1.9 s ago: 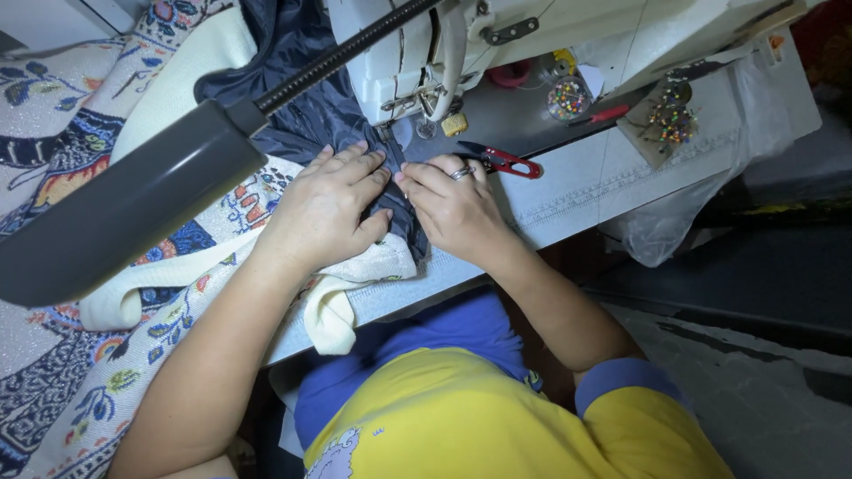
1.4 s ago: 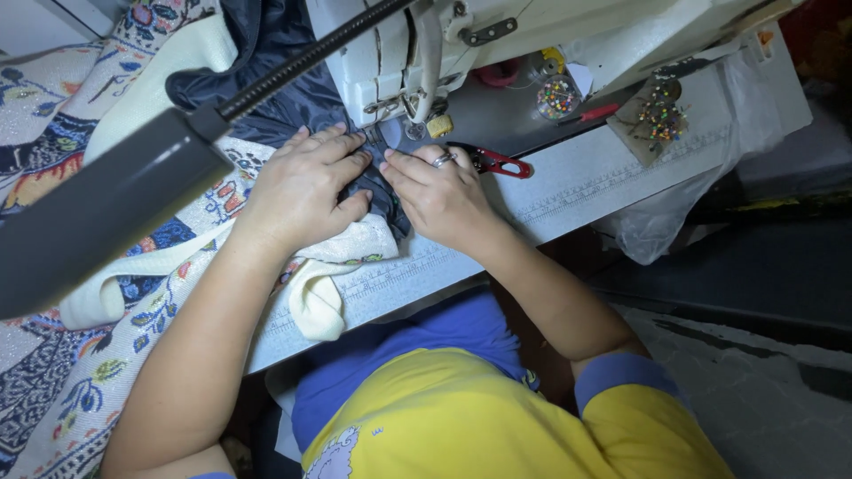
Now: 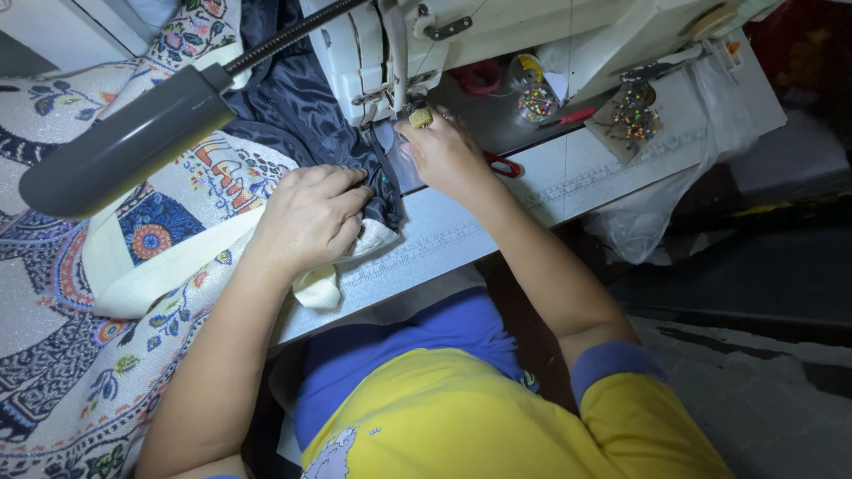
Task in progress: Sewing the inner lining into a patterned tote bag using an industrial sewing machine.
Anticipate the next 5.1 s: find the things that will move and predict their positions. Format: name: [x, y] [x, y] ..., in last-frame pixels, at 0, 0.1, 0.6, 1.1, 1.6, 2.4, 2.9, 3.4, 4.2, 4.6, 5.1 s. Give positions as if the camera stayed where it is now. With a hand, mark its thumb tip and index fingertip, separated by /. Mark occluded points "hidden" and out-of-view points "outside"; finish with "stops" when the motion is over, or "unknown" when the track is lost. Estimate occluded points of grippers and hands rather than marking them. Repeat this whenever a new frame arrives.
patterned tote bag with dark lining: [186, 210] [185, 209] [186, 212] [183, 212] [183, 212] [182, 211] [181, 207] [181, 200] [181, 203] [183, 195] [178, 194]
left hand: [360, 213]/[366, 198] [357, 213]/[365, 198] [355, 212]/[368, 197] [361, 211]/[370, 196] [368, 218]/[368, 198] [366, 213]/[370, 197] [361, 200]/[375, 188] [354, 178]/[366, 173] [346, 161]/[359, 169] [339, 151]/[353, 163] [348, 160]/[357, 164]
right hand: [408, 147]/[403, 132] [408, 140]/[407, 125] [416, 138]/[420, 134] [409, 137]/[413, 133] [417, 134]/[419, 127] [417, 172]/[401, 167] [396, 194]/[384, 184] [392, 180]/[380, 173] [382, 162]/[374, 160] [384, 160]/[375, 158] [384, 155]/[383, 157]

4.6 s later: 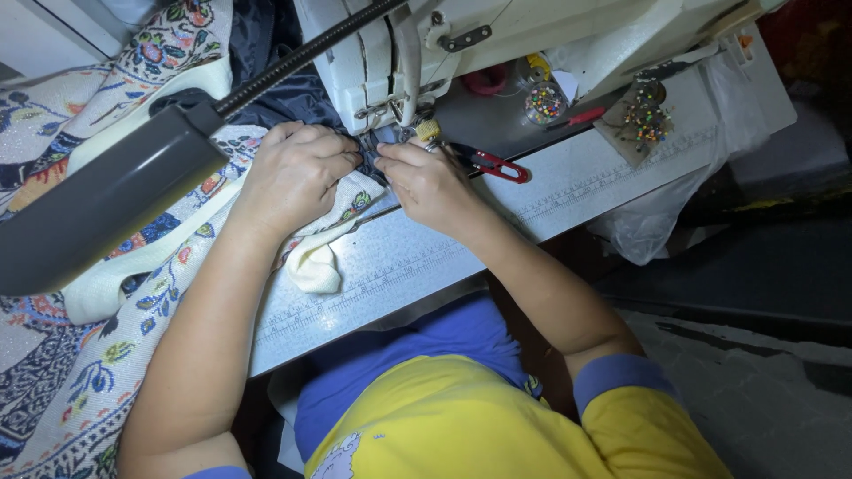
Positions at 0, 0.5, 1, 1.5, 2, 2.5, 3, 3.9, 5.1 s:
left hand: [338, 160]/[353, 172] [348, 169]/[357, 173] [372, 226]/[362, 207] [360, 235]/[361, 212] [335, 183]/[343, 152] [384, 196]/[366, 185] [376, 185]/[357, 184] [384, 213]/[385, 203] [363, 225]/[368, 200]
right hand: [386, 169]/[377, 166] [385, 162]/[384, 164] [390, 157]/[385, 161] [556, 122]/[550, 114] [496, 132]/[483, 122] [377, 163]/[379, 163] [382, 162]/[384, 165] [408, 189]/[394, 188] [409, 200]/[383, 195]

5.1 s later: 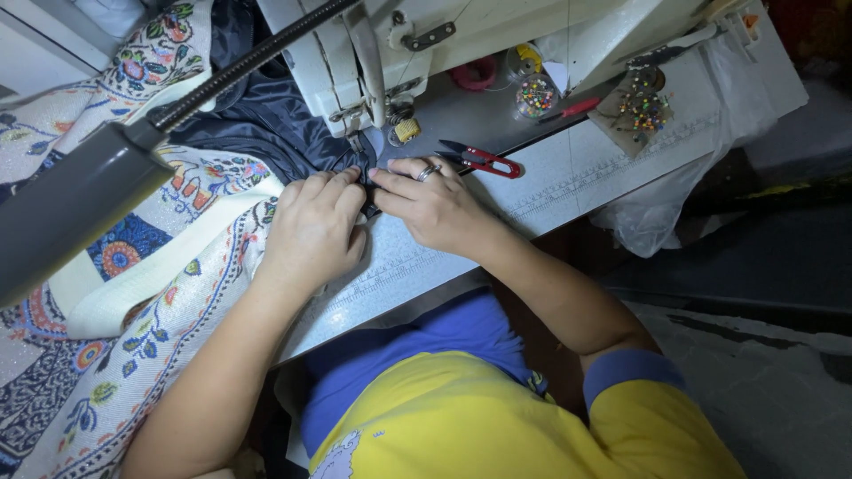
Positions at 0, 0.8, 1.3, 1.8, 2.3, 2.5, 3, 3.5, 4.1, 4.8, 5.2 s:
left hand: [352, 225]/[357, 200] [346, 207]/[351, 182] [346, 200]/[347, 178] [345, 182]/[352, 162] [352, 197]/[358, 181] [352, 201]/[356, 184] [351, 204]/[361, 181] [352, 190]/[359, 173] [345, 183]/[350, 157] [342, 187]/[346, 162] [343, 181]/[343, 159]
right hand: [397, 198]/[371, 194] [391, 187]/[362, 175] [391, 185]/[363, 173] [387, 173]/[366, 160] [367, 158]/[373, 162] [364, 155]/[369, 167] [385, 168]/[388, 171] [386, 168]/[388, 165] [540, 99]/[547, 97] [669, 97]/[683, 55] [630, 92]/[651, 49]

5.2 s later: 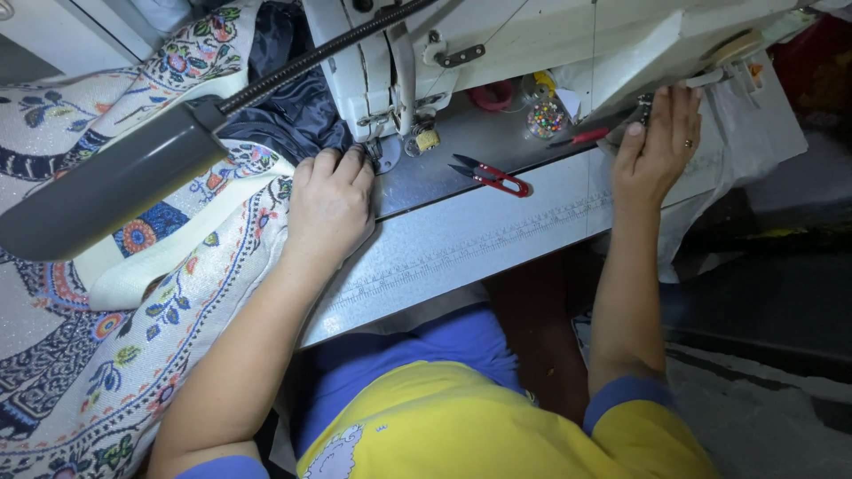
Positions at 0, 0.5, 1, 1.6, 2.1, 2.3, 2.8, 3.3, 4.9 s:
patterned tote bag with dark lining: [176, 210] [174, 206] [174, 206] [171, 214] [164, 218] [165, 226] [156, 236] [160, 226] [155, 225]
sewing machine handwheel: hidden hidden hidden hidden [822, 32] [822, 32] outside [813, 2] outside
sewing machine reverse lever: [670, 89] [659, 104] [666, 95] [658, 108] [677, 90] [669, 102] stops
left hand: [363, 185]/[365, 164] [363, 181]/[372, 162] [365, 191]/[374, 175] [361, 183]/[372, 164] [362, 186]/[368, 171] [362, 189]/[367, 170] [356, 203]/[360, 186] [353, 201]/[362, 170] [341, 196]/[355, 192]
right hand: [642, 124]/[665, 87] [636, 113]/[631, 114] [640, 113]/[643, 101] [641, 119]/[636, 116] [639, 121]/[656, 94] [719, 92]/[744, 55] outside [832, 12]/outside [820, 5]/outside

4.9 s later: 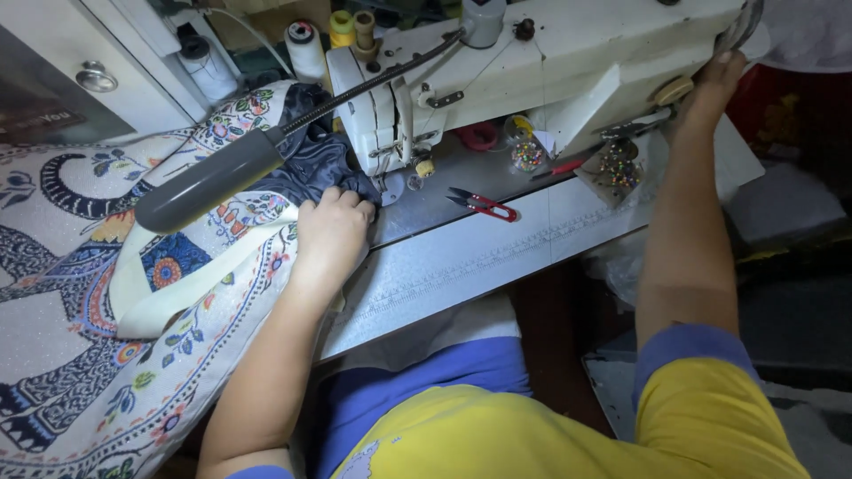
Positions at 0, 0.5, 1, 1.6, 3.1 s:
patterned tote bag with dark lining: [194, 246] [182, 262] [185, 268] [186, 267] [170, 279]
red thread snips: [486, 205] [486, 205] [472, 201] [414, 245] hidden
sewing machine handwheel: [741, 27] [721, 41] [712, 69] stops
left hand: [353, 220]/[365, 217] [338, 257]/[351, 254] [377, 267]/[374, 224] [381, 276]/[389, 216] [275, 254]/[280, 276]
right hand: [731, 50]/[723, 39] [745, 33]/[733, 45] [476, 210]/[470, 192] [406, 251]/[412, 241] [415, 191]/[417, 169]

